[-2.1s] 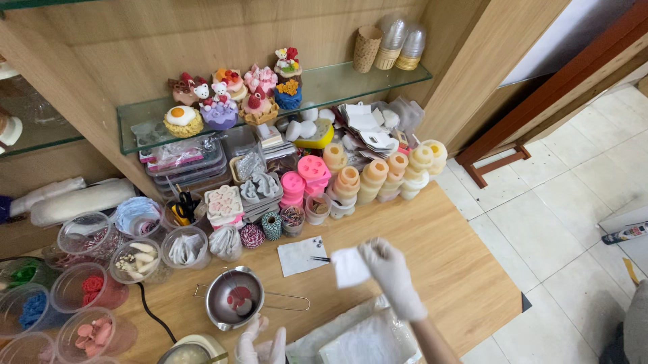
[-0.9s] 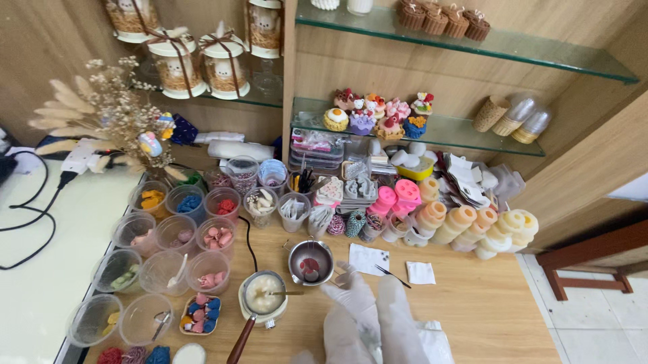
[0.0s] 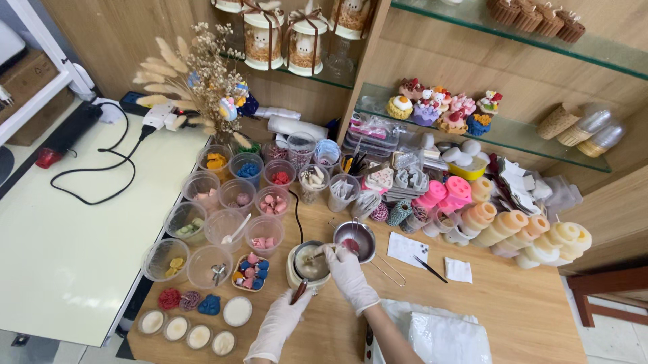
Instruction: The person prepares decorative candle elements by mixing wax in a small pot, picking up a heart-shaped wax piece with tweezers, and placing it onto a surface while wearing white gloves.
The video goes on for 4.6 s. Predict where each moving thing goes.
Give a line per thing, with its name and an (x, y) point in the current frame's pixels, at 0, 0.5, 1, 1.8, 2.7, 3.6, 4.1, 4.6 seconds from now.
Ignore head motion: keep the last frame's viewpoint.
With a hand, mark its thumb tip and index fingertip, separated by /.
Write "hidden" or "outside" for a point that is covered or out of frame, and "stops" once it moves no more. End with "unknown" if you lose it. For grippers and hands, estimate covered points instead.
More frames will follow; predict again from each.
left hand: (310, 297)/(296, 296) (301, 289)/(308, 299) (302, 287)/(307, 301) (304, 290)/(309, 303) stops

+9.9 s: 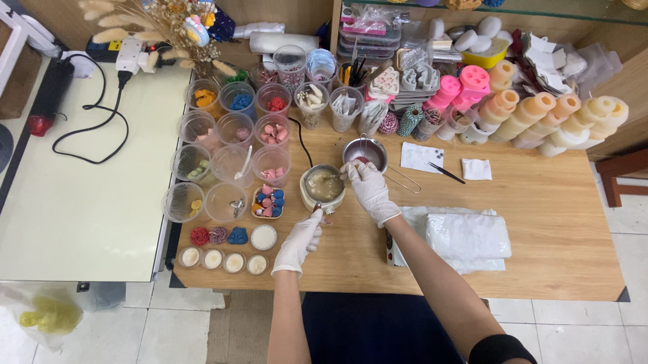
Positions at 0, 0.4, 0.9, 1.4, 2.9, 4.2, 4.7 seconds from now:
small folded white tissue: (477, 169) (477, 169) (477, 169) (477, 169) (477, 169) (445, 153) (317, 157)
thin gold stirring spoon: (333, 177) (335, 185) (336, 183) (337, 178) (339, 184) (350, 191) (350, 191)
small steel pot with wooden handle: (324, 184) (324, 184) (324, 184) (325, 182) (325, 195) (329, 201) (325, 196)
left hand: (319, 210)/(328, 224) (320, 209)/(329, 223) (319, 209)/(330, 223) (319, 208)/(330, 223) (320, 227)/(331, 237) (319, 232)/(329, 242) (316, 226)/(326, 234)
right hand: (350, 167)/(345, 174) (348, 168)/(345, 175) (350, 166)/(345, 173) (346, 164)/(342, 171) (353, 178)/(350, 174) (447, 158)/(452, 152) (316, 156)/(320, 152)

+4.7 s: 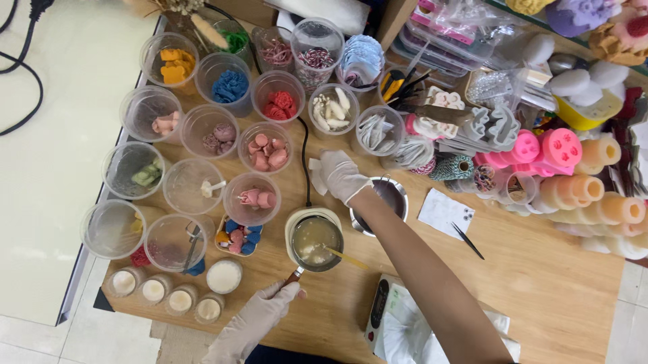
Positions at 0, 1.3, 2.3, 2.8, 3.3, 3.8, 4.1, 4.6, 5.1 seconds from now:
small folded white tissue: (319, 175) (317, 168) (388, 256) (289, 352) (330, 261) (313, 309) (239, 354) (276, 330) (314, 306)
right hand: (318, 171)/(324, 165) (321, 164)/(328, 159) (393, 258)/(394, 257) (305, 326)/(308, 321) (329, 279)/(328, 272) (313, 306)/(317, 308) (245, 352)/(240, 344) (262, 294)/(259, 287) (318, 310)/(323, 293)

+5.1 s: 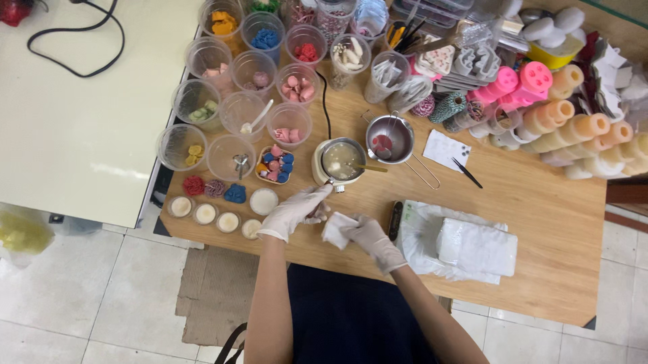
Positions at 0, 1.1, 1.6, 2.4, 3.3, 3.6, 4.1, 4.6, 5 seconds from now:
small folded white tissue: (338, 230) (468, 187) stops
thin gold stirring spoon: (369, 168) (369, 168) (357, 150) (355, 148) (355, 162) (358, 154) stops
left hand: (329, 188)/(330, 198) (326, 185)/(326, 190) (332, 181)/(344, 189) (330, 179)/(340, 196) stops
right hand: (342, 229)/(345, 220) (490, 168)/(498, 159) (362, 146)/(359, 142) (369, 143)/(363, 147) (371, 147)/(363, 154) stops

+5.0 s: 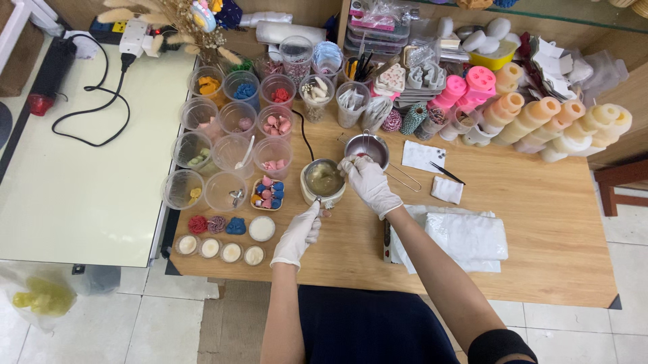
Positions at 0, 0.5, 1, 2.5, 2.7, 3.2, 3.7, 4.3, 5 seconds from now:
thin gold stirring spoon: (333, 174) (332, 168) (331, 175) (333, 176) (337, 177) (332, 183) (339, 187) (335, 179) (331, 182)
right hand: (345, 163)/(340, 171) (344, 163)/(340, 170) (349, 166)/(343, 172) (356, 168)/(350, 174) (355, 172)/(351, 178) (354, 175)/(347, 180) (353, 180)/(348, 186) (358, 175)/(350, 179) (356, 176)/(345, 181)

